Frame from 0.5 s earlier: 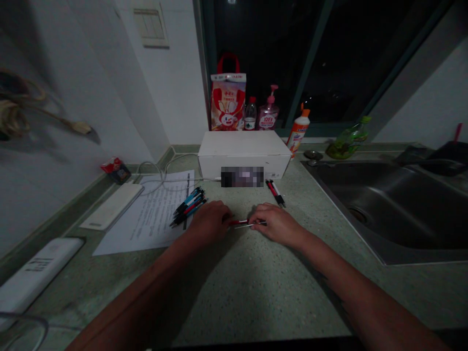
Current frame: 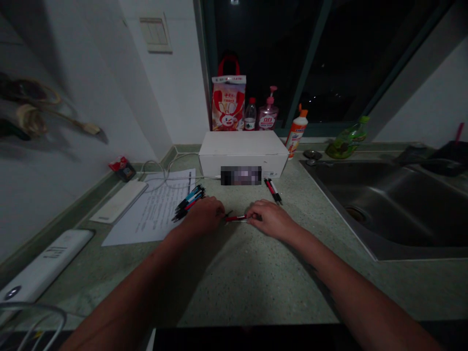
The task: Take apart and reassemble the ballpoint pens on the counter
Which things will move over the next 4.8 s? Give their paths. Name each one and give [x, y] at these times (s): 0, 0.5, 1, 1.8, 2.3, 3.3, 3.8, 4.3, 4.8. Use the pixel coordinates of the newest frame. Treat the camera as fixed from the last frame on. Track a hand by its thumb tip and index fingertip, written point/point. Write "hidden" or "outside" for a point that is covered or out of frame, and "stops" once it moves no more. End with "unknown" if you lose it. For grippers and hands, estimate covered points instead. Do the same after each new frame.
black pen grip section: [230, 210] [236, 205] [239, 209] [241, 211] [244, 212] [244, 211] [245, 227] [247, 231] [247, 216]
left hand: [221, 213]/[223, 215] [230, 206]/[232, 207] [232, 209]/[236, 208] [231, 212]/[234, 213] [234, 214]/[237, 214] [237, 212]/[237, 214] [223, 208]/[227, 208] [220, 213]/[224, 215] [234, 214]/[234, 215]
right hand: [248, 221]/[247, 220] [242, 213]/[238, 207] [245, 207]/[246, 219] [245, 208]/[245, 215] [242, 213]/[242, 211] [244, 213]/[242, 211] [241, 232]/[237, 229] [242, 237]/[241, 231] [244, 219]/[243, 218]

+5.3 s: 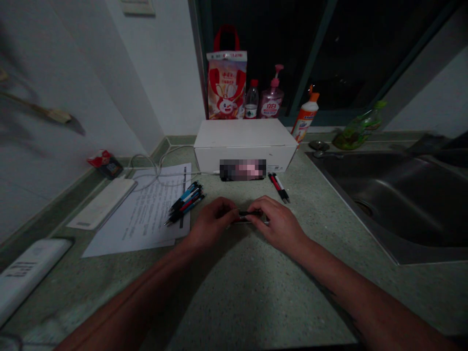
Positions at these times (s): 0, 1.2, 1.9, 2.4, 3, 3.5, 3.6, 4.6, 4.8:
black pen grip section: [246, 214] [245, 214] [248, 211] [248, 212] [245, 214] [254, 237] stops
left hand: [237, 211]/[235, 214] [240, 216]/[241, 215] [238, 214]/[238, 213] [238, 213]/[238, 214] [239, 215]/[240, 218] [238, 226]/[239, 227] [227, 214]/[229, 214] [231, 219]/[232, 225] [231, 219]/[230, 225]
right hand: [248, 216]/[248, 215] [251, 211]/[246, 214] [248, 214]/[247, 209] [247, 215]/[245, 207] [249, 211]/[249, 220] [260, 224]/[256, 225] [260, 224]/[257, 225] [264, 220]/[262, 223] [265, 221]/[263, 223]

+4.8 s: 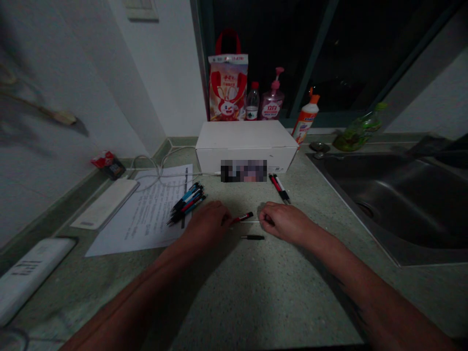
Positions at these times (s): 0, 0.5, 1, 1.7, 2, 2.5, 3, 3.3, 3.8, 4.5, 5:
red pen barrel: [243, 217] [243, 218] [244, 218] [246, 207] [248, 206] [248, 207] [245, 206] [244, 206] [245, 204] [250, 205] [260, 199]
left hand: [232, 220]/[231, 226] [232, 222]/[233, 226] [230, 225]/[232, 227] [229, 213]/[231, 213] [230, 208]/[232, 211] [229, 209]/[233, 209] [224, 198]/[226, 195] [229, 201]/[231, 199] [227, 200]/[230, 199] [236, 212]/[236, 206] [235, 222]/[235, 227]
right hand: [266, 222]/[264, 224] [264, 222]/[262, 224] [255, 219]/[254, 216] [252, 212]/[245, 210] [248, 212]/[249, 208] [255, 209]/[256, 210] [254, 208]/[253, 209] [253, 208]/[252, 210] [255, 206]/[254, 207] [251, 210]/[247, 206] [260, 203]/[257, 201]

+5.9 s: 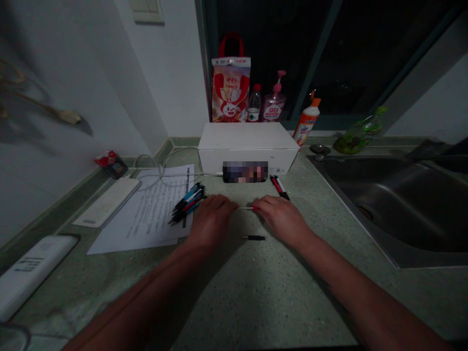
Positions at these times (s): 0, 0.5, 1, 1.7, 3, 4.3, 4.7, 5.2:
black pen grip section: [256, 238] [256, 238] [249, 216] [236, 201] [243, 213] stops
left hand: [230, 209]/[238, 209] [243, 220]/[245, 215] [237, 219]/[238, 218] [225, 204]/[226, 205] [232, 215]/[237, 216] stops
right hand: [256, 210]/[252, 209] [258, 207]/[251, 202] [261, 206]/[254, 202] [263, 205]/[255, 202] [251, 217]/[245, 215] [250, 217]/[251, 215] [250, 218]/[248, 215] [250, 218]/[252, 224]

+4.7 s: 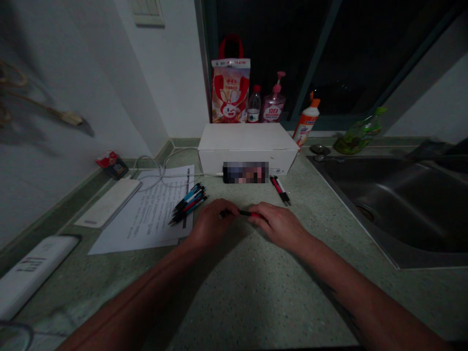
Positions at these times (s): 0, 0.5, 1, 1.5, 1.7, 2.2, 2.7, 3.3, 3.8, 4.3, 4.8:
red pen barrel: [254, 214] [254, 216] [253, 213] [253, 213] [253, 214] [251, 216] [252, 215] [261, 205] [261, 206] [261, 206] [260, 199]
black pen grip section: [244, 213] [244, 214] [245, 212] [244, 212] [244, 213] [243, 215] [243, 214] [246, 214] [250, 220] [250, 220] [249, 216]
left hand: [232, 215]/[237, 217] [233, 217]/[238, 219] [236, 214]/[238, 210] [238, 215]/[239, 211] [237, 215]/[239, 213] [240, 216]/[240, 215] [235, 215]/[238, 213] [242, 219]/[239, 220] [249, 228]/[244, 228] [251, 228]/[245, 228] [248, 224]/[245, 224]
right hand: [250, 219]/[248, 215] [250, 219]/[252, 224] [249, 218]/[250, 220] [249, 219]/[250, 220] [249, 218]/[250, 221] [248, 220]/[250, 222] [249, 219]/[247, 221] [263, 193]/[262, 183] [261, 195]/[260, 181] [261, 195]/[260, 179] [252, 205]/[250, 191]

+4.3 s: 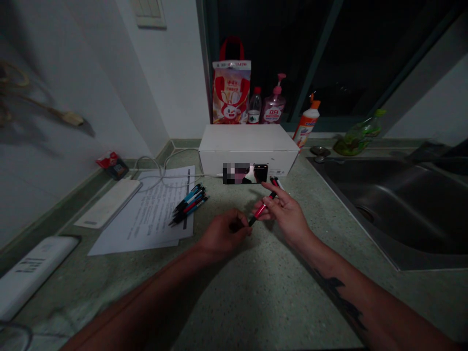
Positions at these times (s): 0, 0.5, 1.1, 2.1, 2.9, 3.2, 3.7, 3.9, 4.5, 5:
red pen barrel: [263, 207] [261, 201] [288, 188] stops
black pen grip section: [251, 221] [250, 217] hidden hidden [296, 201] stops
blue ballpoint pen: hidden hidden hidden [199, 192] [246, 213] [246, 211] [248, 207] [249, 207] [250, 208] [253, 215]
left hand: [252, 229]/[246, 229] [249, 225]/[246, 225] [247, 224]/[247, 222] [196, 201]/[198, 202] [233, 220]/[239, 215] [234, 214]/[239, 211] [234, 212]/[236, 205] [232, 205]/[233, 218] [233, 210]/[235, 212] [239, 212]/[234, 225]
right hand: [262, 196]/[261, 180] [253, 206]/[250, 192] [293, 191]/[294, 185] [290, 194]/[290, 192] [247, 220]/[243, 214] [258, 211]/[256, 220] [261, 207]/[256, 212] [262, 207]/[257, 211] [259, 210]/[253, 211] [254, 217]/[251, 217]

